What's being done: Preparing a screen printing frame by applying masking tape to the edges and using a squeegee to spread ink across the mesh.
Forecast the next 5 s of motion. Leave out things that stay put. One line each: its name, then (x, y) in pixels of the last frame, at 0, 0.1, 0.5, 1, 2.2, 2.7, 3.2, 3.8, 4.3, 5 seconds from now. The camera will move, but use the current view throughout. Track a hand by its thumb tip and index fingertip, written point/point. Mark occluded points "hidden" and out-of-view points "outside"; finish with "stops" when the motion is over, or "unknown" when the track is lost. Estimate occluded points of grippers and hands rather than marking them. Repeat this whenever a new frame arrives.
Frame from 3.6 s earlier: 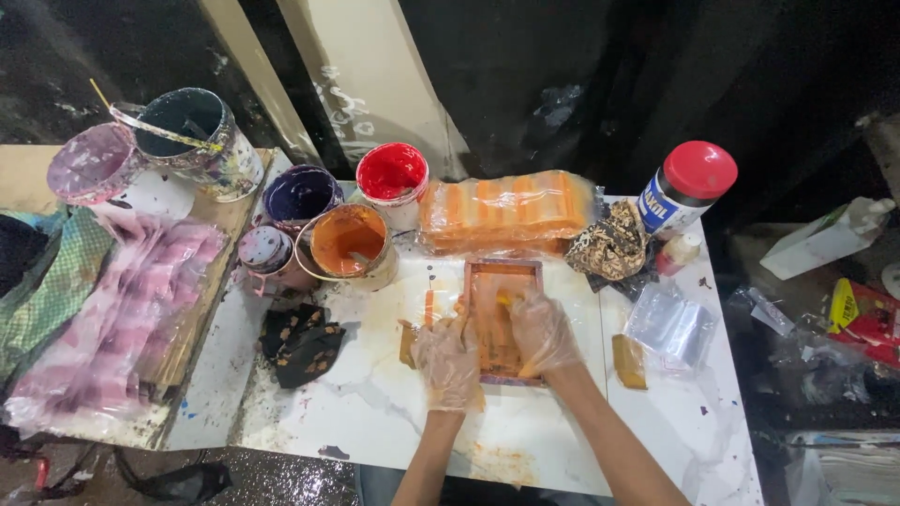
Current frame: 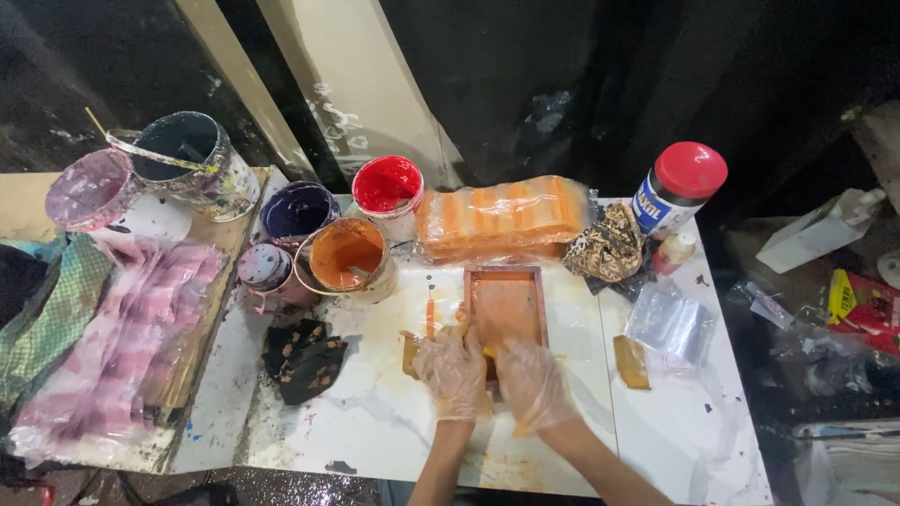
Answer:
yellow squeegee: (494, 353) (497, 336) (500, 329) (533, 307) (515, 341) (527, 302) (506, 320) (523, 365) (521, 271) (573, 275)
left hand: (469, 330)/(466, 328) (470, 326)/(467, 328) (467, 334)/(468, 323) (467, 332)/(465, 324) (468, 333)/(465, 326) (473, 328)/(470, 328) (476, 327)/(470, 331) (471, 326)/(472, 317) (472, 324)/(453, 302) (429, 324)/(407, 307)
right hand: (521, 405)/(525, 354) (516, 341)/(516, 345) (516, 363)/(501, 339) (529, 357)/(531, 310) (515, 349)/(508, 341) (524, 300)/(520, 306) (516, 311)/(514, 311) (520, 371)/(506, 361) (511, 266)/(514, 250) (535, 337)/(540, 329)

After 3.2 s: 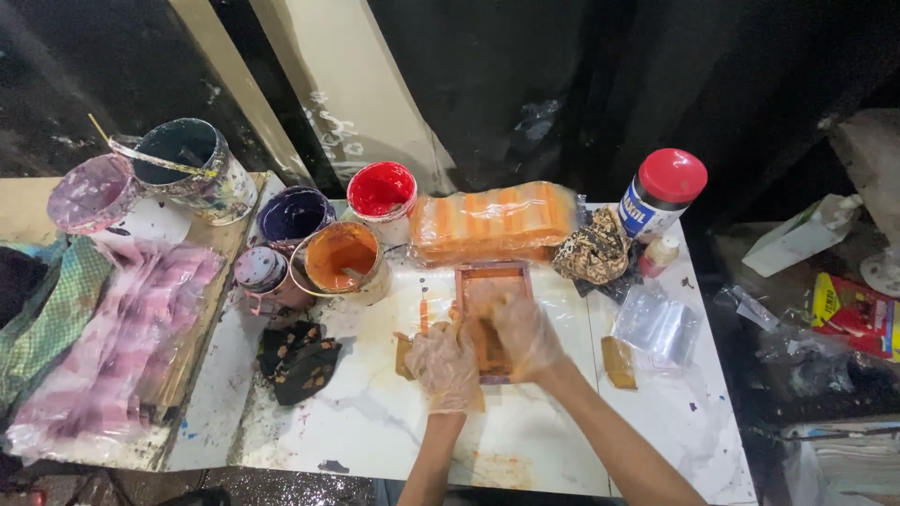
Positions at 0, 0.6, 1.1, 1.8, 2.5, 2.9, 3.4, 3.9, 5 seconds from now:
wooden screen printing frame: (495, 320) (498, 318) (498, 323) (494, 325) (496, 325) (531, 311) (568, 318) (528, 325) (530, 324)
yellow squeegee: (488, 315) (503, 357) (499, 266) (543, 268) stops
clear plastic sheet with orange stripes: (439, 306) (439, 306) (439, 306) (439, 306) (439, 306) (464, 324) stops
left hand: (466, 327)/(461, 331) (462, 326)/(463, 317) (463, 324)/(444, 302) (421, 324)/(399, 308) (410, 313)/(398, 308) stops
right hand: (506, 311)/(504, 312) (510, 370)/(497, 361) (500, 267)/(503, 252) (523, 336)/(529, 328) (531, 337)/(532, 324) (566, 327)/(568, 311) (606, 334)/(609, 318) (560, 333)/(564, 323) (561, 332)/(566, 322)

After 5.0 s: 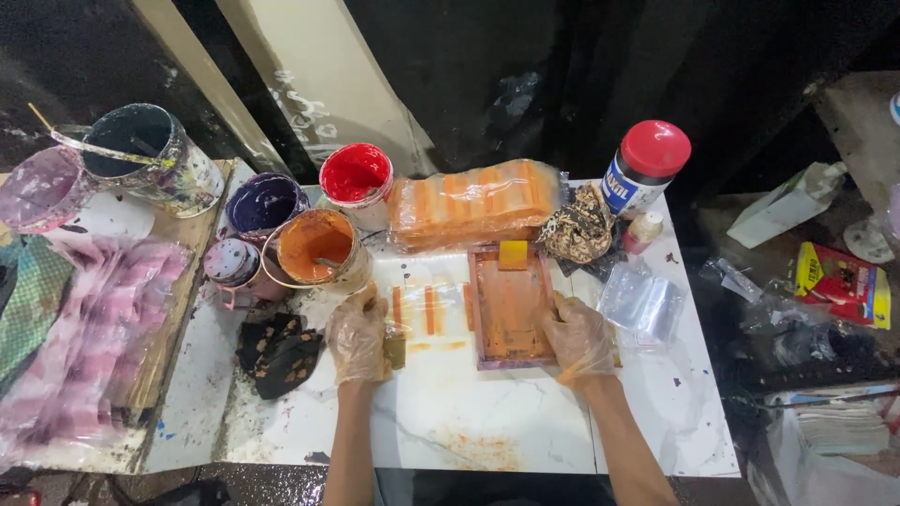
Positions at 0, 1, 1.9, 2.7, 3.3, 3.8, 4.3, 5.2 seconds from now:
yellow squeegee: (513, 254) (504, 251) (509, 321) (511, 308) (520, 258) (510, 262) (521, 322) (500, 338)
left hand: (385, 304)/(374, 293) (489, 329)/(473, 316) (483, 331)/(470, 310) (481, 331)/(473, 311) stops
right hand: (545, 312)/(550, 301) (522, 250)/(523, 252) (528, 332)/(514, 330) (561, 402)/(533, 329) (546, 332)/(523, 297) (523, 330)/(500, 278) (551, 349)/(520, 329) (525, 347)/(521, 349)

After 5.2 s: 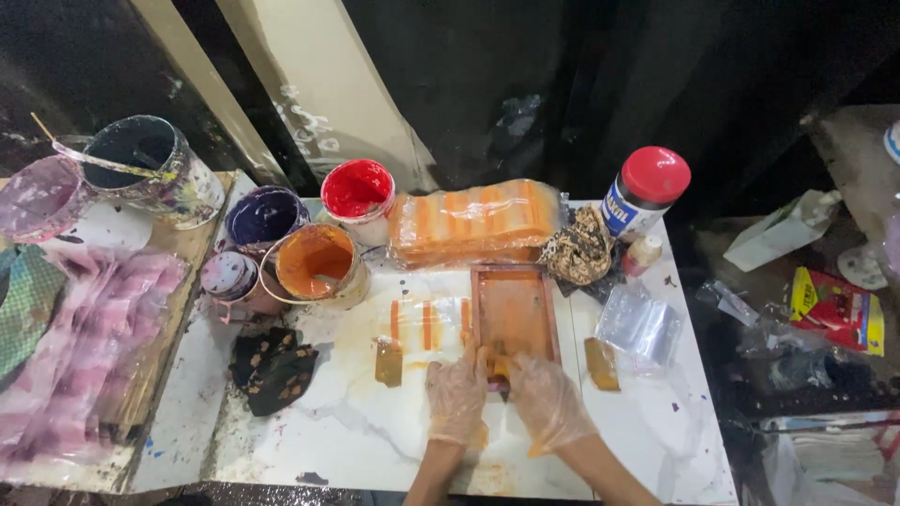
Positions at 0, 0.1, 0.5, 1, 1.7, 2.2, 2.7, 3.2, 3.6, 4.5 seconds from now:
yellow squeegee: (503, 367) (510, 351) (496, 301) (537, 351) (508, 359) (505, 316) (540, 326) (505, 361) (517, 279) (526, 364)
right hand: (524, 370)/(520, 372) (530, 355)/(521, 361) (524, 330)/(505, 307) (551, 356)/(523, 350) (521, 373)/(513, 369) (524, 384)/(510, 329) (559, 395)/(545, 307) (518, 374)/(517, 359) (527, 295)/(526, 297) (547, 393)/(535, 385)

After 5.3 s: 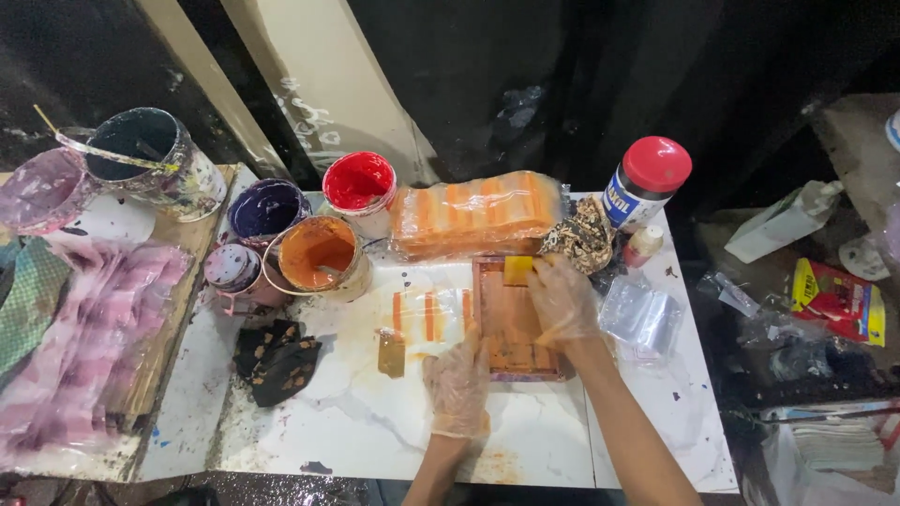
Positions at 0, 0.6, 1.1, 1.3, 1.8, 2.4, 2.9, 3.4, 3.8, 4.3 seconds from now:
wooden screen printing frame: (516, 318) (512, 318) (524, 314) (545, 310) (519, 348) (489, 418) stops
yellow squeegee: (519, 270) (434, 401) stops
clear plastic sheet with orange stripes: (449, 315) (448, 313) (450, 315) (454, 316) (424, 314) (459, 315) (459, 312) (489, 203) (485, 197) (495, 197)
left hand: (479, 357)/(468, 347) (382, 313)/(376, 309) (382, 313)/(373, 306) (383, 314)/(375, 306) (380, 312)/(374, 307) (382, 304)/(374, 306) (381, 308)/(386, 308) (398, 189)/(389, 178) (396, 180)/(399, 158) (445, 163)/(444, 165)
right hand: (536, 307)/(533, 274) (537, 301)/(544, 302) (546, 295)/(550, 291) (558, 294)/(563, 282) (533, 307)/(525, 294) (496, 327)/(489, 323) (534, 307)/(530, 284) (588, 179)/(595, 154) (556, 171)/(558, 153) (552, 151)/(552, 157)

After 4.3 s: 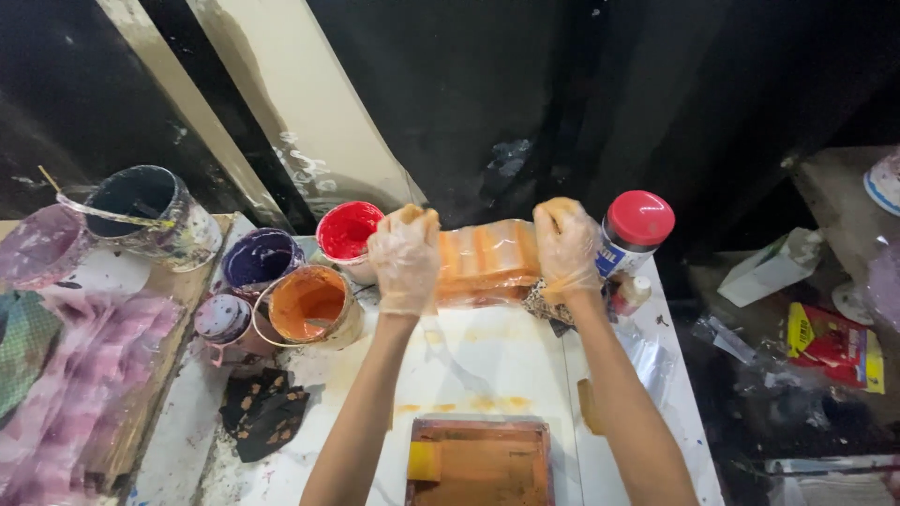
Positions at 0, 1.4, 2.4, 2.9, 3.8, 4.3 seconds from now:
clear plastic sheet with orange stripes: (485, 252) (469, 261) stops
blank clear plastic sheet: hidden hidden (627, 363) (641, 373) (608, 359) (580, 360)
left hand: (435, 223)/(433, 225) (522, 279)/(524, 295) (613, 288)/(627, 318) (621, 306)/(631, 329) (616, 326)/(612, 327) (587, 333)/(589, 338)
right hand: (539, 209)/(540, 214) (535, 289)/(534, 291) (645, 373)/(650, 388) (668, 362)/(666, 364) (616, 340)/(627, 350) (573, 383)/(563, 362)

